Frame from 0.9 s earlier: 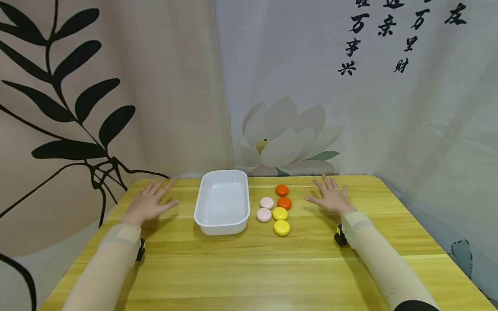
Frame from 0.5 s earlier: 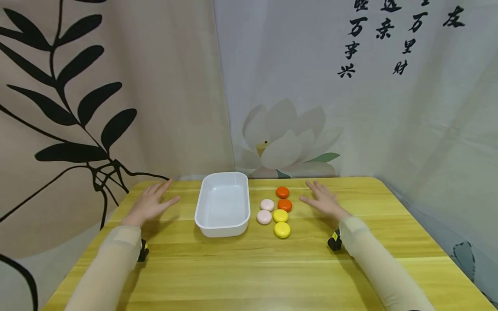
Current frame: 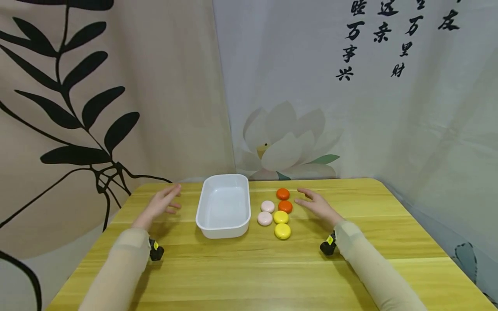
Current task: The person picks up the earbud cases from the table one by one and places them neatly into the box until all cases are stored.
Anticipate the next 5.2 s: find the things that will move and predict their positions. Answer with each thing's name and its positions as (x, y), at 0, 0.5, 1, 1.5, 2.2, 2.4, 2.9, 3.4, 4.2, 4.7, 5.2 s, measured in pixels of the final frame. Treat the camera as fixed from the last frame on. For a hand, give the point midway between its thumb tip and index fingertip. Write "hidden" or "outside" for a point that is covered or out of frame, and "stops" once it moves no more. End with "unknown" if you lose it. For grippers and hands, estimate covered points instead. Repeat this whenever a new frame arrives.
left hand: (175, 186) (186, 192) (196, 199) stops
right hand: (292, 194) (288, 196) (286, 198) (281, 201) (282, 204) (282, 206) (280, 206) stops

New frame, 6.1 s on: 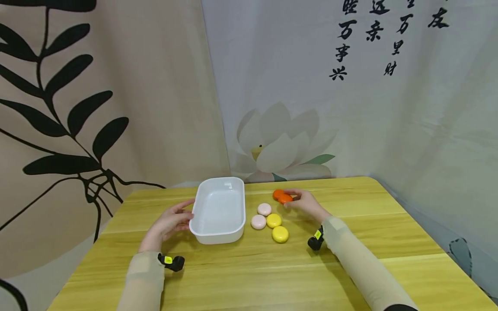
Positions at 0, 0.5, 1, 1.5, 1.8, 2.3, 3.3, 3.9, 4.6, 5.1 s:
orange earbud case: (286, 199) (285, 195) (284, 186) (284, 180) (283, 178) (278, 175) (270, 174) (263, 173) (257, 173) (253, 173)
right hand: (279, 197) (278, 193) (278, 183) (279, 177) (276, 174) (272, 171) (263, 172) (257, 171) (250, 171) (247, 172)

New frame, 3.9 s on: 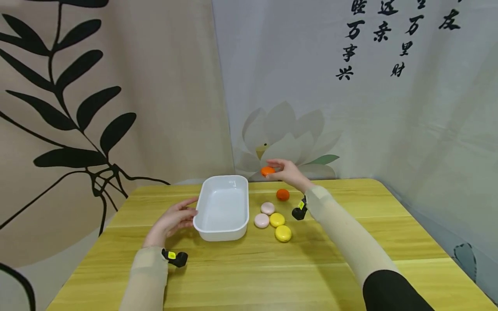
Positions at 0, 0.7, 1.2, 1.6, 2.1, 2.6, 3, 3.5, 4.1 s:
orange earbud case: (268, 171) (261, 171) (258, 172) (252, 172) (248, 173) (244, 172) (243, 172) (238, 174) (234, 173)
right hand: (261, 169) (255, 169) (251, 170) (246, 170) (241, 171) (237, 171) (236, 171) (232, 173) (228, 171)

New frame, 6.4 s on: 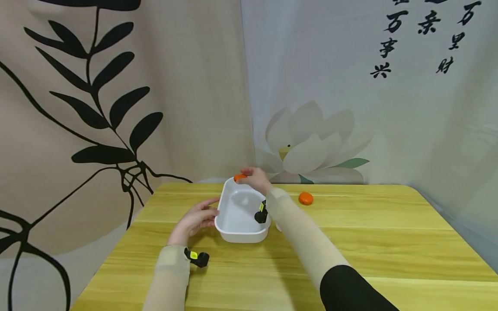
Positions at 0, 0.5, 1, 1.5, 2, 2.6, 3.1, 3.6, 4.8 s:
orange earbud case: (240, 178) (238, 181) (237, 185) (240, 196) stops
right hand: (234, 177) (233, 180) (231, 183) (229, 183) (231, 180) (247, 175) (272, 180) (299, 181) (301, 194)

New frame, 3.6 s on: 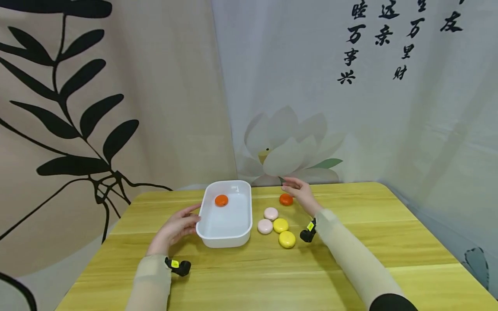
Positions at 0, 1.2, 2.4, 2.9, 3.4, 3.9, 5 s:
orange earbud case: (286, 200) (286, 200) (286, 199) (287, 198) (288, 192) (289, 190) (290, 181)
right hand: (278, 182) (281, 195) (280, 197) (280, 196) (282, 190) (283, 189) (283, 179)

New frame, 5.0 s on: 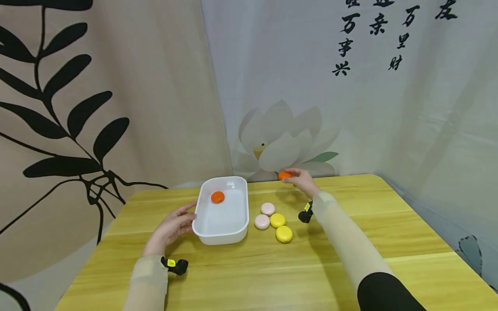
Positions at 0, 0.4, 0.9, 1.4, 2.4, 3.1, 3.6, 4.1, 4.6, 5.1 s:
orange earbud case: (286, 176) (285, 174) (284, 170) (283, 167) (274, 164) (266, 163) (263, 161) (257, 160) (252, 159) (247, 159)
right hand: (279, 174) (278, 173) (277, 169) (276, 166) (269, 163) (260, 163) (256, 161) (251, 159) (246, 159) (241, 159)

